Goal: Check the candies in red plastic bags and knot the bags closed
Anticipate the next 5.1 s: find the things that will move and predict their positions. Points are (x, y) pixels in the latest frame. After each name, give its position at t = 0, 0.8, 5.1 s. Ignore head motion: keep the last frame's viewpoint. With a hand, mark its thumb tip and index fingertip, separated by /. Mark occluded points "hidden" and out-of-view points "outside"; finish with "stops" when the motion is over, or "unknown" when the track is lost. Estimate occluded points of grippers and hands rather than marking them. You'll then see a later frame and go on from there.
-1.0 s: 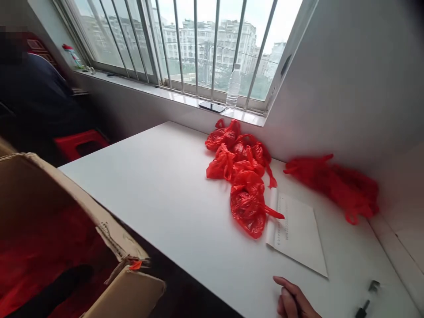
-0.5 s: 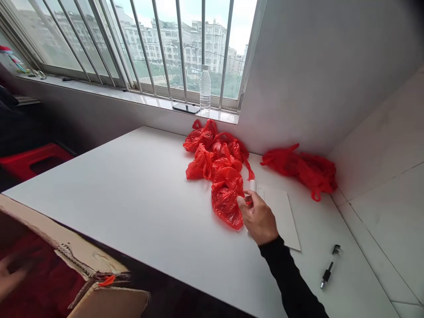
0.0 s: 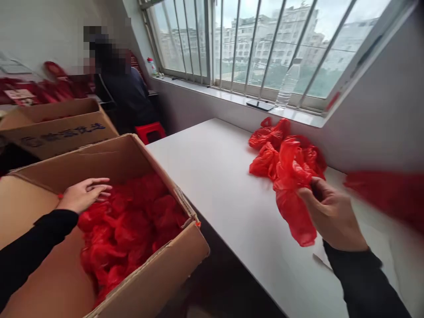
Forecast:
left hand: (110, 180)/(111, 181) (100, 194)/(101, 190) (290, 202)/(287, 199)
right hand: (297, 187)/(294, 187) (166, 213)/(173, 187) outside

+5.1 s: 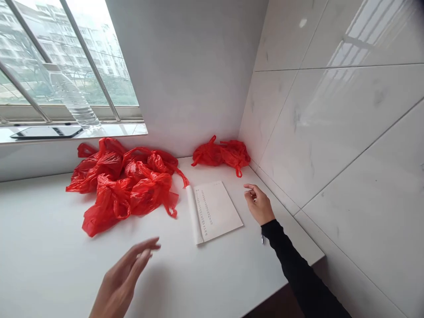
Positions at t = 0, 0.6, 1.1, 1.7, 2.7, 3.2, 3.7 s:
red plastic bag with loose handles: (234, 155) (233, 159) (230, 162) (174, 221) (180, 238) (178, 231) (168, 198)
left hand: (151, 256)/(155, 245) (163, 204)/(161, 204) (177, 220)/(177, 218) (158, 214)/(163, 207) (177, 225)/(174, 221) (165, 221)/(161, 218) (141, 167)/(145, 165)
right hand: (246, 192)/(243, 188) (236, 163)/(237, 161) (231, 166)/(233, 164) (191, 208)/(184, 206) (193, 212)/(193, 215) (195, 209)/(196, 202) (189, 168)/(196, 169)

